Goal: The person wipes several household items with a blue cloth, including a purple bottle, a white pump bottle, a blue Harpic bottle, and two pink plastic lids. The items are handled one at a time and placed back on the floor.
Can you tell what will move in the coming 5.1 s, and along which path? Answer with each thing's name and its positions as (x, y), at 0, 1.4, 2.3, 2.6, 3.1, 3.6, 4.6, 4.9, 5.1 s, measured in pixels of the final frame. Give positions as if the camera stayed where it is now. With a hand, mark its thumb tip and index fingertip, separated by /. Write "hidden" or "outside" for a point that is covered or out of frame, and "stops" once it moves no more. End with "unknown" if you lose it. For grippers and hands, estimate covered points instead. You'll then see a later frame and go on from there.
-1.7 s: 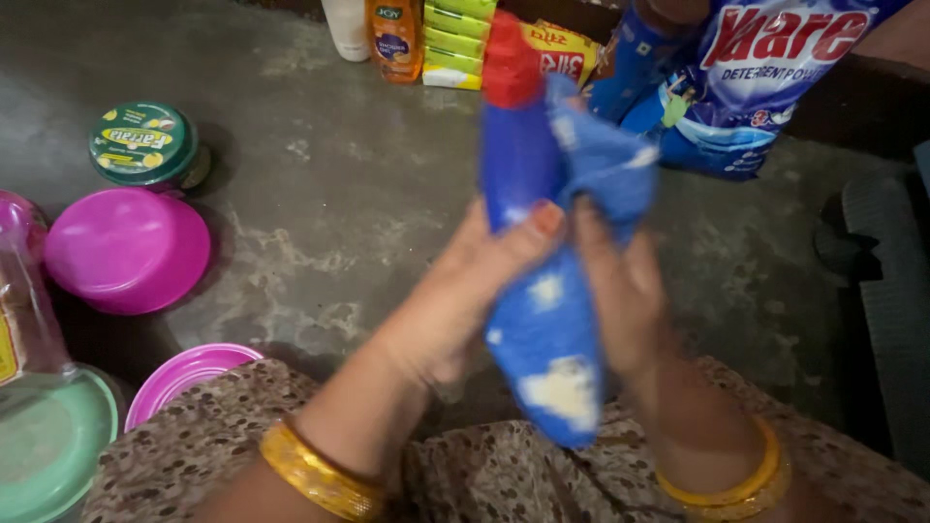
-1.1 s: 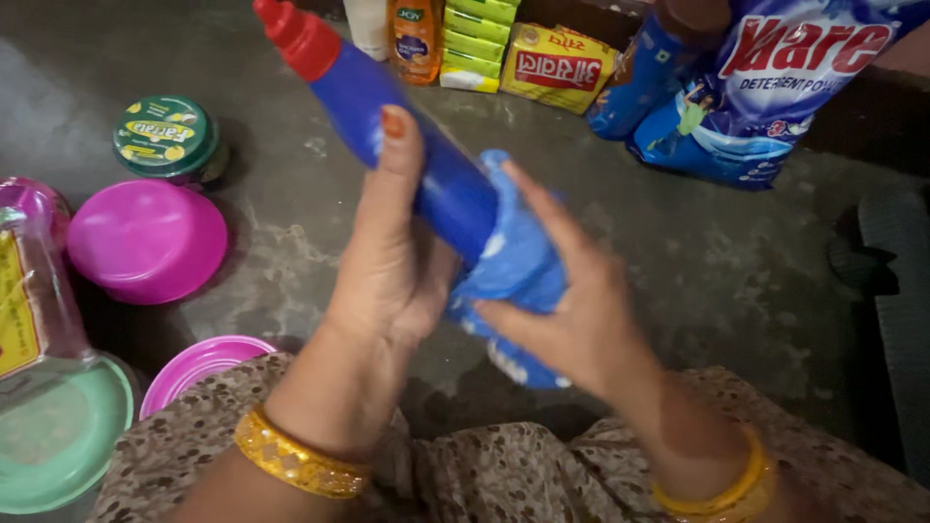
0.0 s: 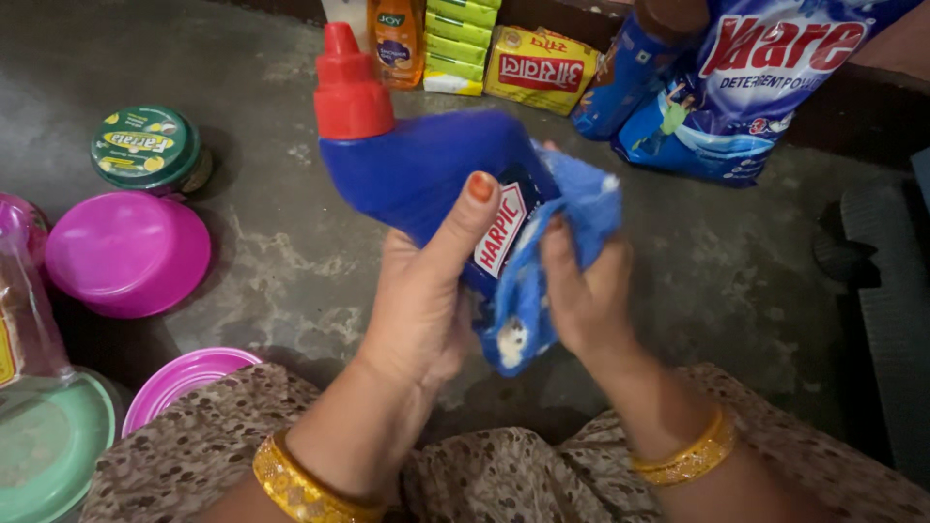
blue Harpic bottle with red cap: (472, 203) (463, 202) (431, 215) (442, 185) (510, 221) (520, 235) (556, 298) (529, 260) (466, 178)
blue patterned cloth: (552, 247) (526, 281) (469, 285) (548, 278) (542, 300) (559, 292) (637, 241) (574, 252) (484, 273)
left hand: (486, 190)/(493, 162) (487, 171)/(432, 155) (374, 135)/(457, 161) (404, 144)/(454, 143) (559, 239)/(517, 193) (546, 231)/(539, 249) (582, 315)/(587, 289) (556, 251)/(545, 244) (440, 151)/(486, 178)
right hand: (552, 219)/(556, 156) (490, 295)/(524, 181) (450, 319)/(490, 186) (530, 246)/(527, 191) (560, 242)/(512, 238) (557, 227)/(579, 167) (690, 122)/(660, 88) (580, 196)/(637, 122) (497, 238)/(548, 142)

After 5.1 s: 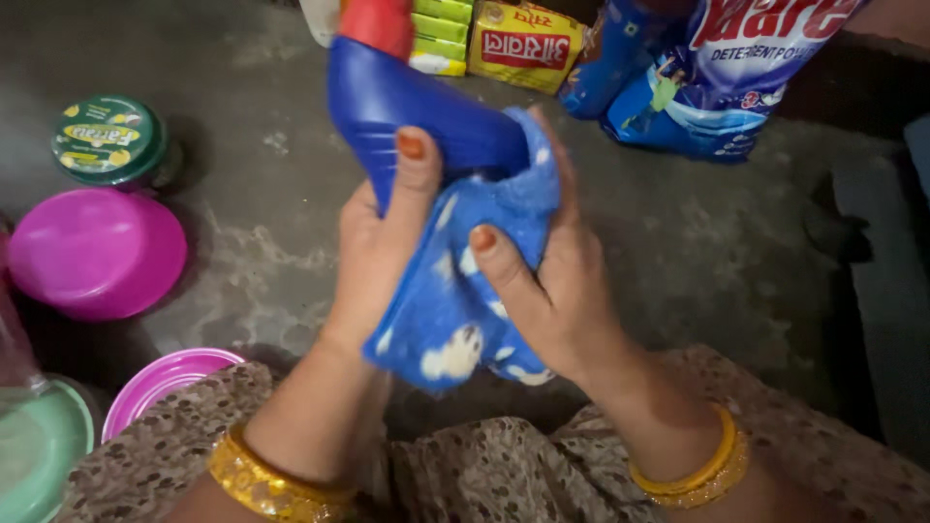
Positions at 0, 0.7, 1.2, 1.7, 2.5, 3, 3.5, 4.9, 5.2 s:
blue Harpic bottle with red cap: (443, 167) (449, 179) (472, 184) (486, 200) (503, 165) (446, 147) (433, 145) (453, 186) (404, 169)
blue patterned cloth: (465, 269) (543, 257) (575, 289) (568, 263) (606, 238) (543, 220) (497, 249) (505, 265) (450, 232)
left hand: (412, 139)/(466, 166) (464, 135)/(471, 122) (547, 186)/(505, 152) (499, 169)/(510, 177) (566, 243)/(561, 203) (510, 200)/(509, 170) (454, 181)/(491, 170) (465, 182)/(505, 172) (392, 147)/(477, 167)
right hand: (477, 232)/(531, 126) (518, 262)/(556, 142) (540, 192)/(508, 158) (527, 222)/(561, 131) (635, 157)/(608, 149) (542, 210)/(574, 134) (462, 282)/(512, 195) (490, 275)/(514, 123) (441, 322)/(481, 170)

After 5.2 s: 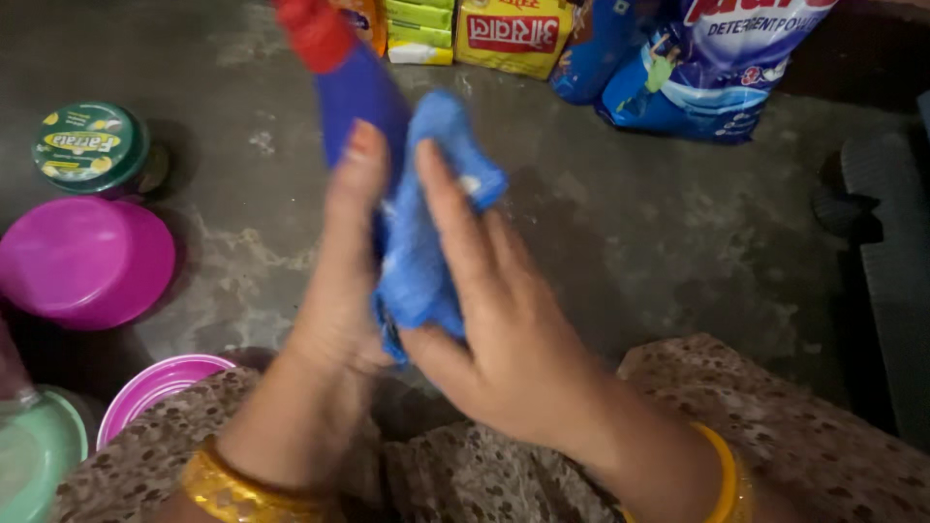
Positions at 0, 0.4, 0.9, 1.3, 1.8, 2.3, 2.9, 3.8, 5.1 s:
blue Harpic bottle with red cap: (378, 160) (441, 143) (455, 145) outside outside outside hidden hidden hidden
blue patterned cloth: (429, 225) (526, 254) (522, 193) (628, 177) (763, 160) (748, 203) outside outside (741, 221)
left hand: (360, 136)/(458, 156) (417, 151)/(436, 139) (513, 176)/(518, 147) outside outside outside unknown
right hand: (424, 318)/(457, 158) (517, 226)/(508, 167) (548, 167)/(574, 61) (639, 200)/outside (889, 133)/outside outside unknown

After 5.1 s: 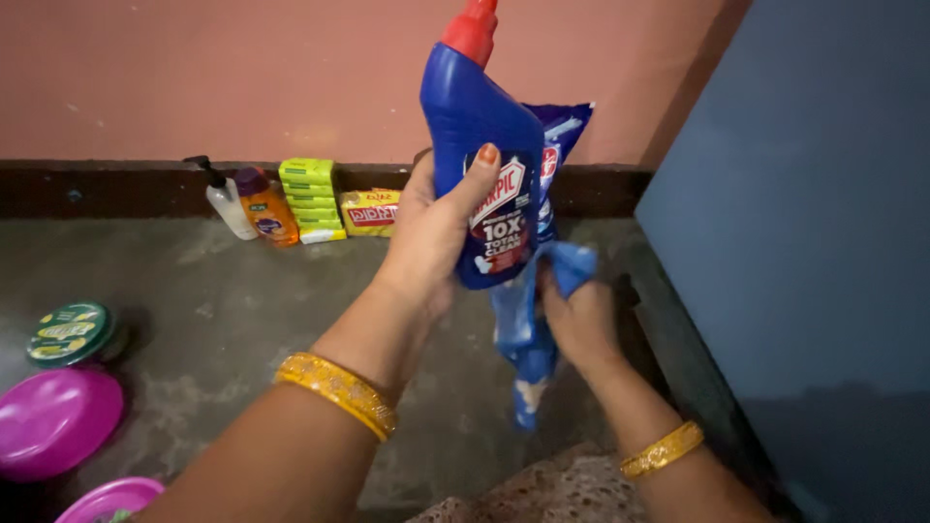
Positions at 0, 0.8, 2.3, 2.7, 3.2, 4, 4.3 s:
blue Harpic bottle with red cap: (487, 174) (594, 186) (563, 177) (570, 184) (572, 195) (562, 198) (557, 195)
blue patterned cloth: (530, 320) (520, 262) (520, 262) (520, 262) (520, 262) (520, 262) (497, 272)
left hand: (486, 150)/(490, 149) (596, 216)/(550, 191) (573, 159)/(558, 164) (564, 172)/(556, 183) (541, 165)/(549, 178) (541, 170)/(552, 192) (535, 173)/(554, 186)
right hand: (533, 273)/(537, 270) (573, 228)/(606, 200) (575, 191)/(578, 173) (593, 171)/(581, 164) (569, 172)/(573, 160) (552, 184)/(559, 173) (541, 185)/(553, 178)

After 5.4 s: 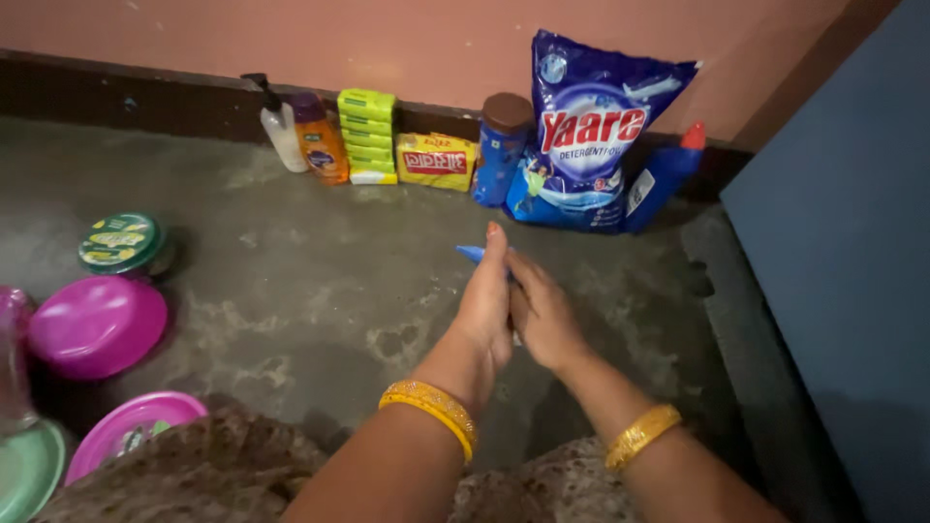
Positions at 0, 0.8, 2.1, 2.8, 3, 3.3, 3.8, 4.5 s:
blue patterned cloth: (480, 257) (312, 300) (301, 281) (382, 232) (379, 285) (456, 258) (418, 312) (373, 327)
pink round lidded tub with Farrata label: (138, 439) (138, 439) (271, 306) (345, 344) (319, 288) (374, 294) (367, 304) hidden
left hand: (493, 232)/(525, 254) (281, 266)/(306, 278) (280, 264)/(272, 268) (360, 314)/(347, 265) (340, 277)/(328, 257) (373, 286)/(367, 258) (357, 279)/(389, 264) (341, 273)/(407, 262)
right hand: (513, 283)/(509, 253) (338, 260)/(328, 232) (325, 274)/(313, 232) (372, 222)/(389, 197) (367, 314)/(381, 257) (462, 247)/(470, 208) (426, 345)/(437, 257) (373, 276)/(376, 229)

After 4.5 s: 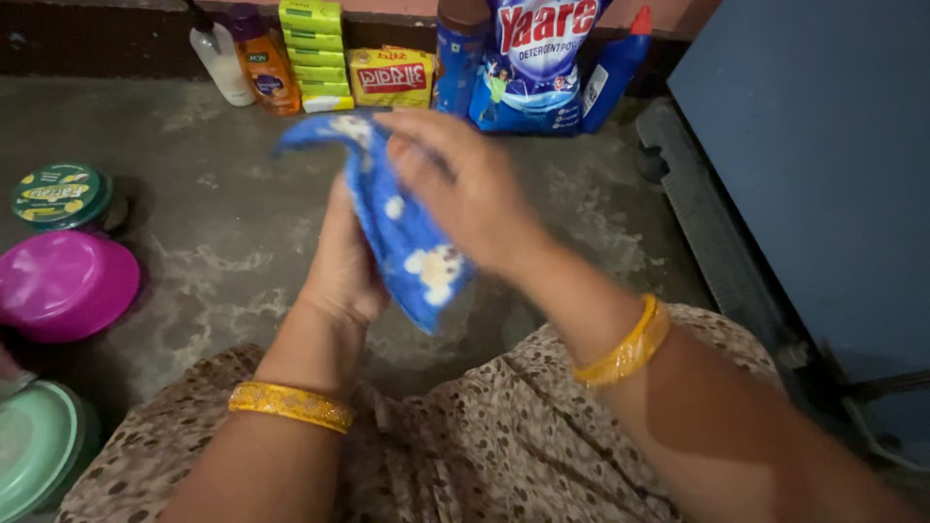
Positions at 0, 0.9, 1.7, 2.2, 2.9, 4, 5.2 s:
blue patterned cloth: (395, 211) (360, 197) (418, 216) (444, 223) (477, 192) (489, 214) (372, 126)
pink round lidded tub with Farrata label: hidden (333, 194) (425, 243) (433, 222) (448, 184) (458, 243) (355, 212)
left hand: (351, 164)/(408, 157) (276, 155)/(354, 149) (440, 256)/(407, 211) (464, 260)/(431, 208) (407, 212)/(401, 193) (427, 232)/(424, 222) (351, 172)/(342, 167)
right hand: (395, 151)/(385, 109) (370, 283)/(381, 150) (425, 267)/(422, 231) (433, 236)/(435, 194) (477, 202)/(463, 173) (493, 198)/(491, 217) (405, 185)/(373, 124)

